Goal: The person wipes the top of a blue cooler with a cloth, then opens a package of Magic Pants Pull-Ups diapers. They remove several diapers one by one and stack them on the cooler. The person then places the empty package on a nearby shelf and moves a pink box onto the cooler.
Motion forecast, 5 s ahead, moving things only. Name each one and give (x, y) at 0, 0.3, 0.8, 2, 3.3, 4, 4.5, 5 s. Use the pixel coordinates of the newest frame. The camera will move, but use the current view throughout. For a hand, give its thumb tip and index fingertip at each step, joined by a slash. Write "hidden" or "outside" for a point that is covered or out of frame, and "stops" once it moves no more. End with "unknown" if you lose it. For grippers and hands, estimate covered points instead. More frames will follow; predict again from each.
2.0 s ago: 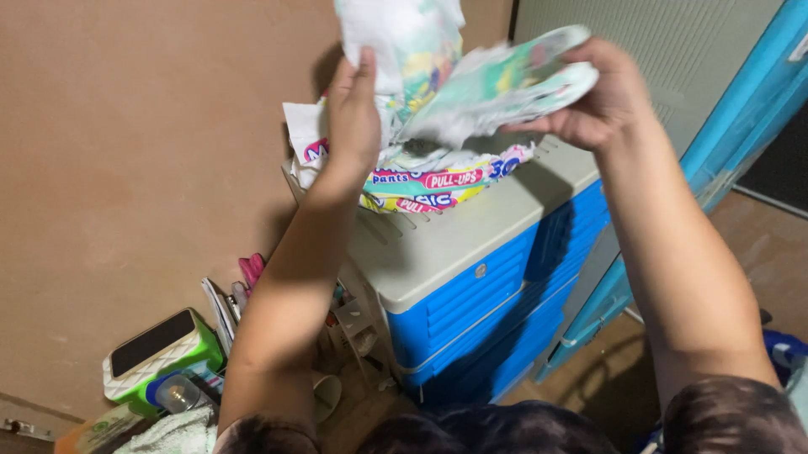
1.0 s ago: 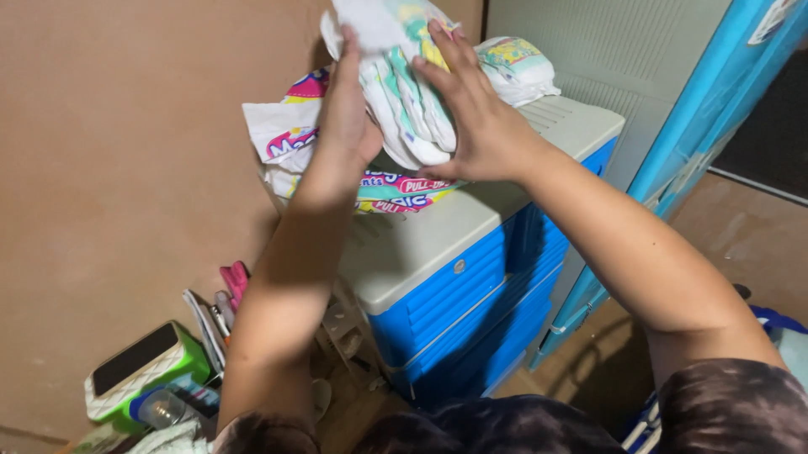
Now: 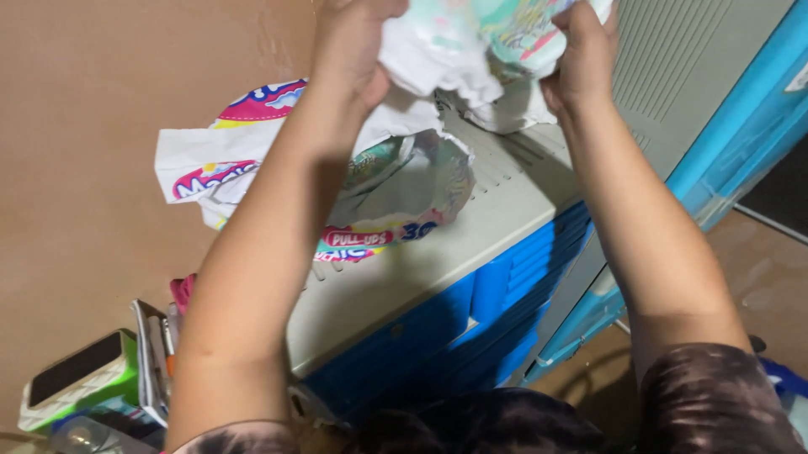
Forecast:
Magic Pants plastic diaper package: (353, 177) (353, 177) (353, 177) (353, 177) (353, 177) (353, 177) (339, 150) (332, 140)
white printed diaper: (537, 32) (490, 19) (509, 43) (509, 48) hidden (509, 58) stops
white printed diaper: (436, 44) (399, 56) (431, 35) (459, 29) (485, 36) (498, 9) (511, 10) (488, 14)
left hand: (409, 14)/outside (371, 40)/(361, 21) (403, 14)/outside (427, 9)/outside (464, 0)/outside (449, 60)/(447, 6) (321, 184)/(309, 185) (284, 213)/(260, 136)
right hand: (559, 21)/outside (519, 68)/(515, 11) (535, 83)/(496, 55) (487, 42)/(476, 15) outside (535, 0)/outside (483, 38)/(484, 6) (330, 180)/(327, 173)

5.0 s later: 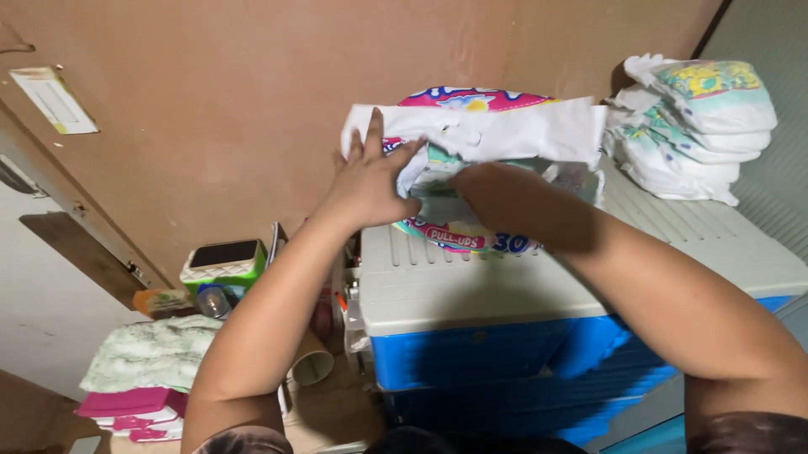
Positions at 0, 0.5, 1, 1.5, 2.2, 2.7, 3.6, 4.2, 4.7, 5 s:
Magic Pants plastic diaper package: (473, 161) (444, 150) (432, 160) (466, 205) (407, 237) (407, 237) (483, 192) (510, 179) (513, 171) (508, 172)
white printed diaper: hidden hidden (416, 172) (521, 105) (514, 127) (477, 110) (759, 18) (726, 61) (711, 62) (695, 73)
left hand: (414, 210)/(420, 142) (372, 208)/(411, 174) (388, 183)/(401, 152) (410, 194)/(425, 158) (475, 147)/(448, 103) (440, 127)/(425, 87) (486, 187)/(492, 163) (480, 187)/(492, 171) (484, 190)/(496, 176) (487, 201)/(495, 186)
right hand: (460, 196)/(460, 189) (431, 203)/(408, 139) (449, 195)/(447, 183) (533, 124)/(536, 110) (548, 161)/(533, 156) (563, 155)/(690, 73) outside (770, 48)/(790, 80) (714, 50)/(739, 20) (690, 70)/(704, 55)

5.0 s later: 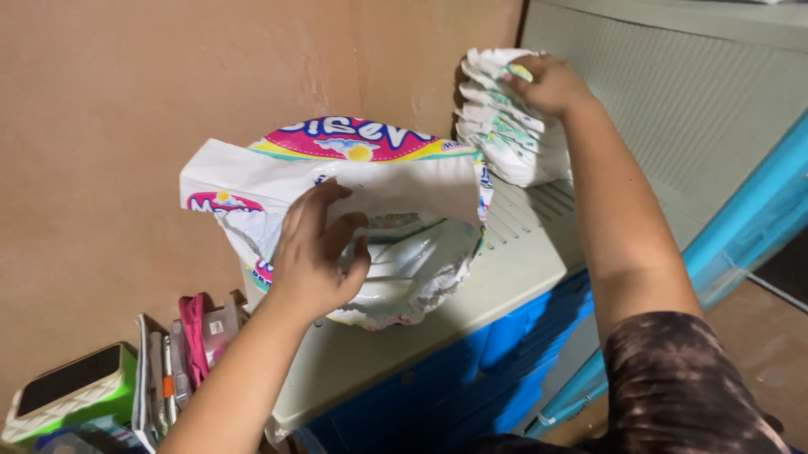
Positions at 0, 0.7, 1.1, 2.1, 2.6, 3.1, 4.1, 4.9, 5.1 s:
Magic Pants plastic diaper package: (366, 214) (349, 217) (320, 217) (260, 250) (260, 250) (377, 211) (392, 236) (385, 232) (359, 236)
white printed diaper: (508, 78) (503, 97) stops
white printed diaper: hidden (379, 219) (347, 236) (339, 251) (391, 192) (506, 32) (498, 74) (486, 90) (486, 90)
left hand: (359, 242)/(362, 224) (327, 246)/(352, 214) (322, 229)/(342, 211) (266, 286)/(302, 211) (387, 200)/(407, 170) (340, 211)/(305, 129) (335, 276)/(348, 243) (255, 302)/(217, 198) (279, 276)/(274, 205)
right hand: (504, 76)/(511, 62) (484, 81)/(491, 60) (364, 241)/(361, 231) (419, 213)/(417, 215) (420, 174)/(414, 108) outside (486, 86)/(493, 58) (509, 261)/(491, 173) (476, 273)/(459, 228)

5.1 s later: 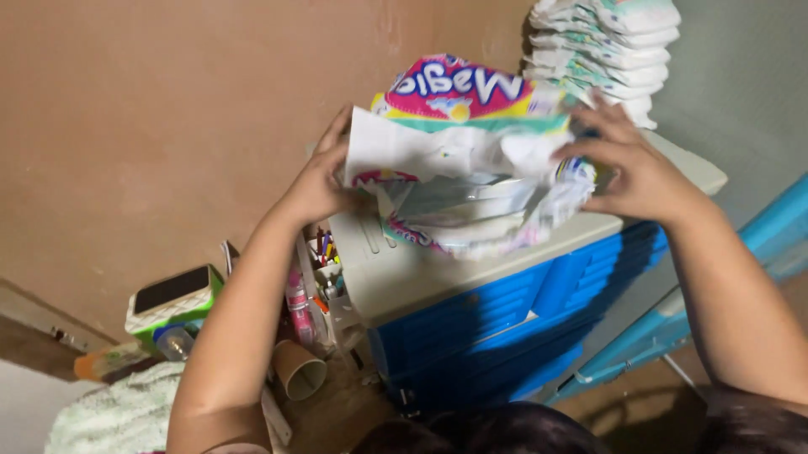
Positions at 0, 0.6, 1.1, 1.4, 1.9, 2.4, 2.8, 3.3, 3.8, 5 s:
Magic Pants plastic diaper package: (467, 158) (447, 180) (440, 187) (437, 182) (430, 184) (390, 187) (371, 187) (399, 189) (409, 180) (369, 185)
left hand: (372, 203)/(372, 134) (355, 169)/(341, 158) (430, 186)/(430, 141) (418, 179)/(412, 151) (420, 194)/(408, 167) (415, 197)/(404, 166) (398, 185)/(422, 165) (419, 207)/(430, 188) (433, 216)/(424, 186) (360, 186)/(357, 160)
right hand: (573, 206)/(560, 159) (563, 172)/(569, 166) (433, 193)/(441, 133) (433, 181)/(448, 149) (545, 137)/(624, 104) (419, 173)/(417, 143) (395, 202)/(398, 180) (463, 142)/(464, 171) (460, 112)/(437, 146) (367, 197)/(348, 189)

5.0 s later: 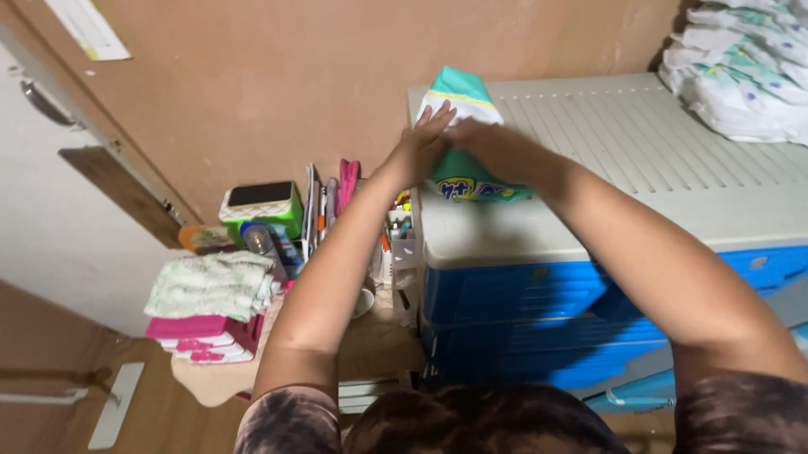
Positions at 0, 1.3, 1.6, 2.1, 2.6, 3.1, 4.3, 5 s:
Magic Pants plastic diaper package: (465, 132) outside outside outside outside outside (97, 273) (199, 224)
left hand: (452, 134)/(456, 108) outside outside outside outside outside (55, 263)/(84, 254) (202, 235)/(212, 216)
right hand: (457, 146)/(441, 134) (202, 452)/(205, 411) outside outside outside outside (102, 263)/(120, 271) (130, 246)/(165, 224)

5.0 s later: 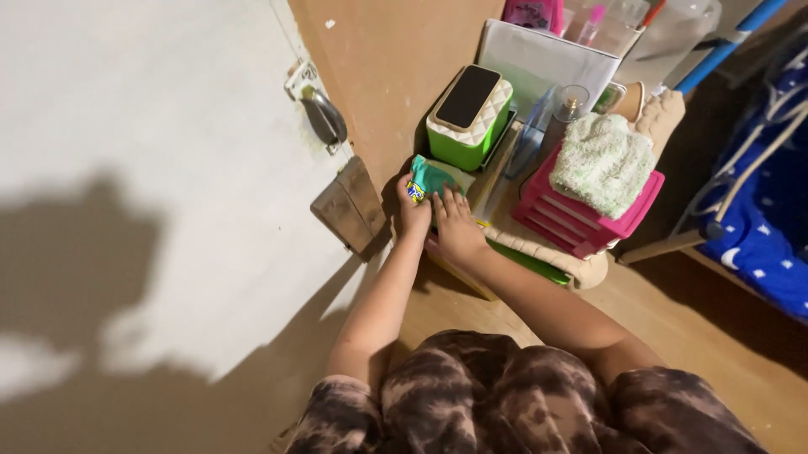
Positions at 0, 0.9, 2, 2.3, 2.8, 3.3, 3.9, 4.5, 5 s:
Magic Pants plastic diaper package: (432, 180) (425, 162) (428, 175) stops
left hand: (429, 194)/(416, 172) (424, 177)/(415, 175) (703, 236)/(704, 181) outside outside outside outside outside outside
right hand: (425, 245)/(436, 194) (435, 196)/(436, 163) (694, 262)/(761, 220) outside outside outside outside outside outside

